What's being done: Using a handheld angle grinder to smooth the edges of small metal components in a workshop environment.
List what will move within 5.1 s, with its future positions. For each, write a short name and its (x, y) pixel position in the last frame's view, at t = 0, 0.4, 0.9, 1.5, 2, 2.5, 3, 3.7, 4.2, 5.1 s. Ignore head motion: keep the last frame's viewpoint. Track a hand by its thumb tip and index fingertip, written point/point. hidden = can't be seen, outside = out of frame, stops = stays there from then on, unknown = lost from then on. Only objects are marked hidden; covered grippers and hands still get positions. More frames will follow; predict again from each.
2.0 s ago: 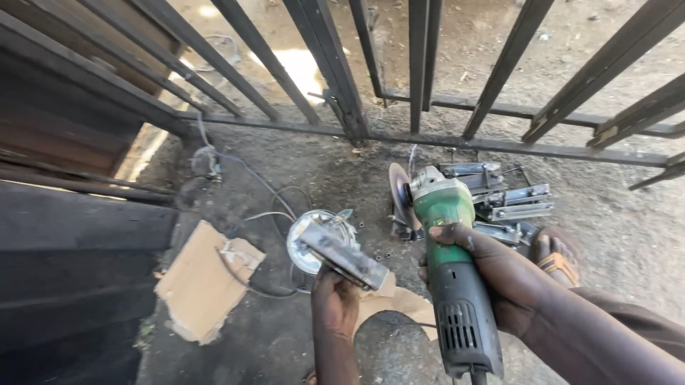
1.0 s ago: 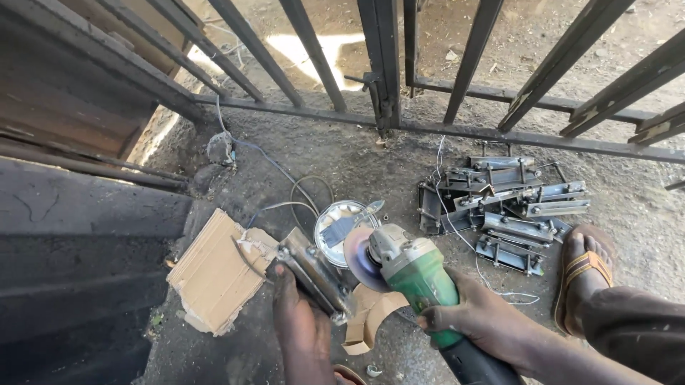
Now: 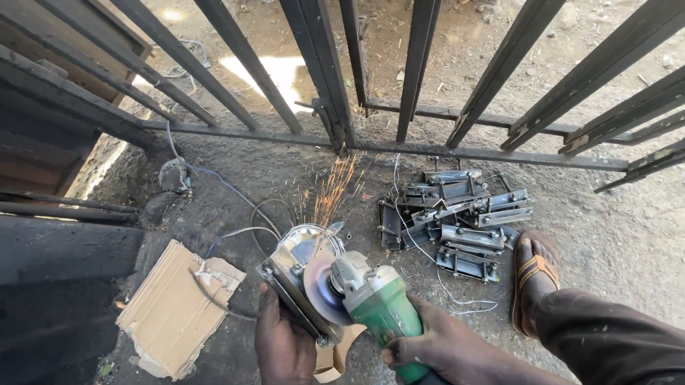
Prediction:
green angle grinder: (387, 317) (388, 318) (392, 314) (393, 321) (396, 315) (398, 322) (399, 317) (400, 321) (406, 308) (394, 299)
steel bracket with bolts: (300, 297) (300, 302) (317, 306) (302, 303) (302, 296) (309, 300) (308, 297) (308, 302) (316, 305) (325, 315)
left hand: (265, 287)/(284, 270) (268, 289)/(283, 272) (284, 283)/(300, 266) (277, 286)/(293, 267) (274, 282)/(286, 267) (281, 280)/(295, 267) (281, 279)/(297, 263) (283, 279)/(298, 266) (289, 277)/(305, 274) (301, 281)/(316, 282)
right hand: (385, 356)/(377, 313) (385, 358)/(383, 312) (384, 354)/(377, 316) (389, 361)/(377, 317) (391, 356)/(385, 306) (392, 361)/(386, 309) (396, 360)/(393, 299) (396, 361)/(390, 310) (403, 345)/(394, 312) (389, 340)/(385, 280)

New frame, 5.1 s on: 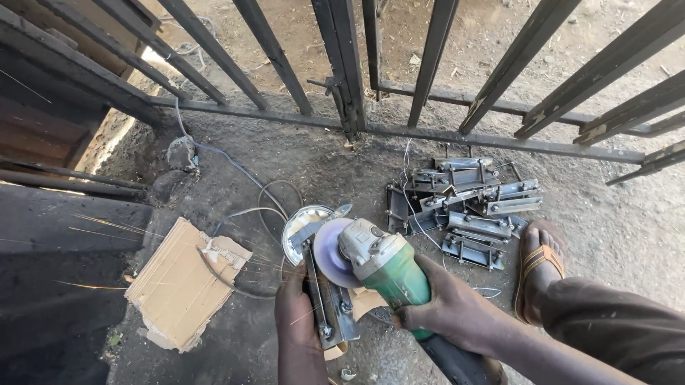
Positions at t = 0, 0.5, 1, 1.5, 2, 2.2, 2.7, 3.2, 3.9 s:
green angle grinder: (400, 280) (399, 283) (402, 294) (401, 284) (401, 295) (401, 292) (402, 291) (415, 251) (423, 244)
steel bracket with bolts: (330, 294) (323, 290) (318, 291) (322, 295) (320, 294) (319, 295) (320, 296) (337, 274) (347, 271)
left hand: (308, 261)/(322, 262) (296, 261)/(307, 254) (293, 261)/(303, 256) (298, 261)/(308, 254) (293, 266)/(309, 259) (290, 264)/(311, 252) (301, 266)/(311, 264) (322, 261)/(329, 245) (357, 277)/(348, 244)
right hand: (395, 320)/(391, 262) (396, 323)/(391, 274) (404, 336)/(399, 293) (401, 326)/(393, 266) (403, 341)/(394, 288) (403, 335)/(393, 279) (400, 334)/(393, 279) (408, 291)/(411, 246) (416, 283)/(427, 248)

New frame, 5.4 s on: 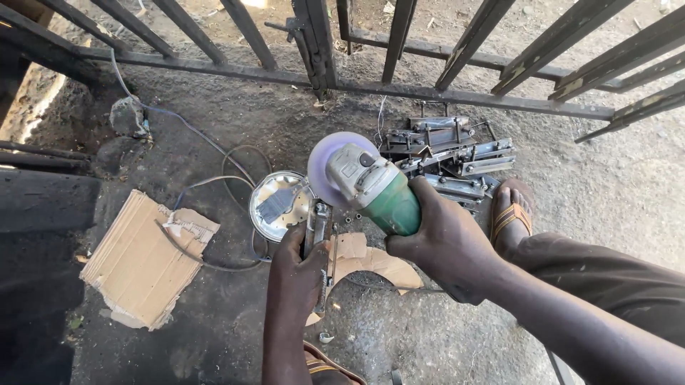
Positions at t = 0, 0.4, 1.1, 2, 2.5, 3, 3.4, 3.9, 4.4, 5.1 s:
green angle grinder: (394, 207) (391, 210) (394, 209) (391, 213) (389, 217) (390, 216) (389, 219) (393, 210) (398, 207) (389, 226)
steel bracket with bolts: (319, 244) (317, 246) (320, 250) (325, 249) (327, 251) (328, 252) (328, 253) (322, 251) (317, 247) (270, 240)
left hand: (327, 243)/(331, 219) (325, 242)/(329, 226) (330, 242)/(327, 218) (334, 243)/(335, 225) (336, 245)/(338, 223) (336, 245)/(340, 230) (337, 245)/(339, 227) (330, 242)/(323, 219) (326, 246)/(328, 236) (258, 229)/(257, 232)
right hand: (391, 245)/(409, 217) (388, 252)/(400, 217) (389, 249)/(406, 216) (393, 248)/(407, 210) (388, 252)/(401, 211) (391, 251)/(402, 212) (390, 255)/(396, 206) (388, 247)/(406, 216) (393, 247)/(412, 215) (382, 267)/(396, 219)

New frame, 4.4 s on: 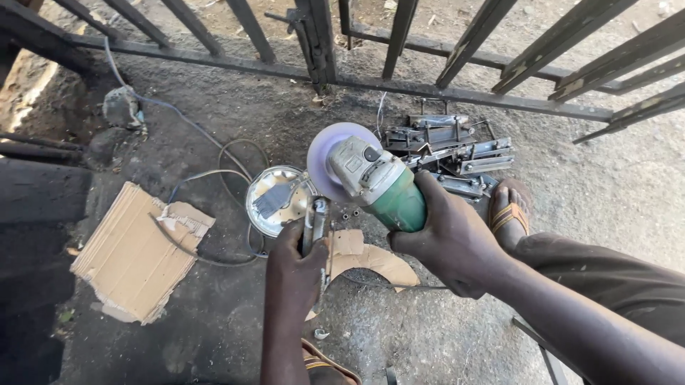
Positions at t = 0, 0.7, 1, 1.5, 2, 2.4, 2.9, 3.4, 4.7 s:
green angle grinder: (399, 203) (390, 222) (379, 241) (377, 251) (378, 248) (383, 238) (378, 259) (373, 263) (376, 252)
steel bracket with bolts: (316, 242) (268, 234) (250, 234) (249, 237) (248, 239) (241, 239) (234, 247) (229, 243) (222, 243)
left hand: (325, 241)/(327, 231) (256, 223)/(255, 226) (232, 225)/(230, 231) (232, 228)/(223, 230) (226, 230)/(230, 239) (220, 232)/(220, 235) (212, 235)/(209, 236) (210, 235)/(211, 239) (202, 236)/(198, 242)
right hand: (393, 243)/(413, 211) (382, 263)/(396, 215) (382, 282)/(389, 240) (384, 291)/(394, 254) (382, 291)/(395, 250) (385, 280)/(390, 236) (381, 295)/(392, 257) (379, 302)/(387, 260) (382, 292)/(394, 258)

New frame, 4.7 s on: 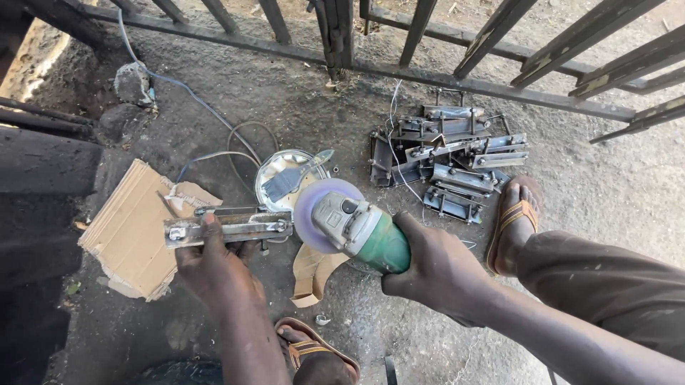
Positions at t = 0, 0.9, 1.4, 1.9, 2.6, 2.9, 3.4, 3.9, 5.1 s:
steel bracket with bolts: (229, 228) (232, 226) (234, 226) (236, 226) (238, 227) (240, 228) (234, 228) (229, 227) (266, 200)
left hand: (210, 220)/(205, 226) (215, 218)/(204, 217) (219, 216)/(210, 216) (219, 217)/(213, 219) (217, 219)/(219, 227) (221, 220)/(222, 225) (216, 218)/(211, 216) (210, 221)/(201, 228) (236, 205)/(258, 210)
right hand: (389, 285)/(402, 252) (385, 296)/(397, 261) (387, 297)/(400, 260) (390, 297)/(401, 258) (391, 296)/(403, 257) (391, 297)/(401, 257) (392, 294)/(400, 256) (385, 284)/(399, 234) (389, 283)/(396, 248)

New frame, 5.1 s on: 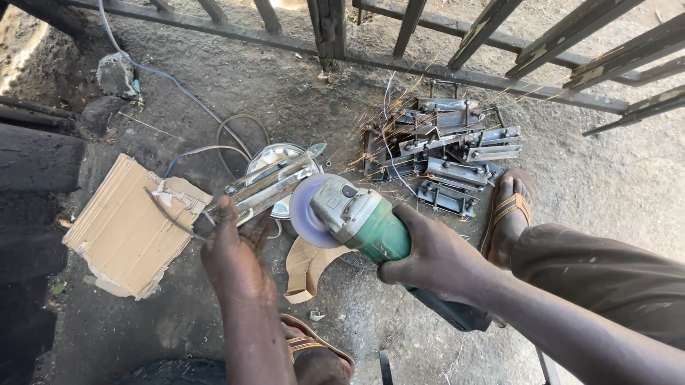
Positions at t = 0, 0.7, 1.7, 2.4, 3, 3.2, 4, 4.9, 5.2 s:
green angle grinder: (384, 235) (403, 207) (380, 234) (381, 237) (390, 223) (395, 215) (406, 186) (402, 198) (400, 191)
steel bracket with bolts: (257, 192) (229, 203) (237, 223) (234, 223) (250, 219) (267, 229) (300, 237) (314, 250) (305, 244)
left hand: (226, 199)/(249, 204) (172, 223)/(193, 203) (180, 216)/(187, 193) (170, 221)/(182, 186) (180, 217)/(196, 214) (198, 206)/(228, 202) (285, 212)/(287, 205) (301, 213)/(304, 211) (292, 214)/(286, 209)
right hand: (384, 276)/(391, 241) (394, 245)/(403, 209) (378, 276)/(388, 240) (381, 278)/(389, 244) (385, 261)/(391, 222) (389, 253)/(391, 210) (395, 235)/(407, 202) (396, 236)/(407, 204) (392, 229)/(407, 199)

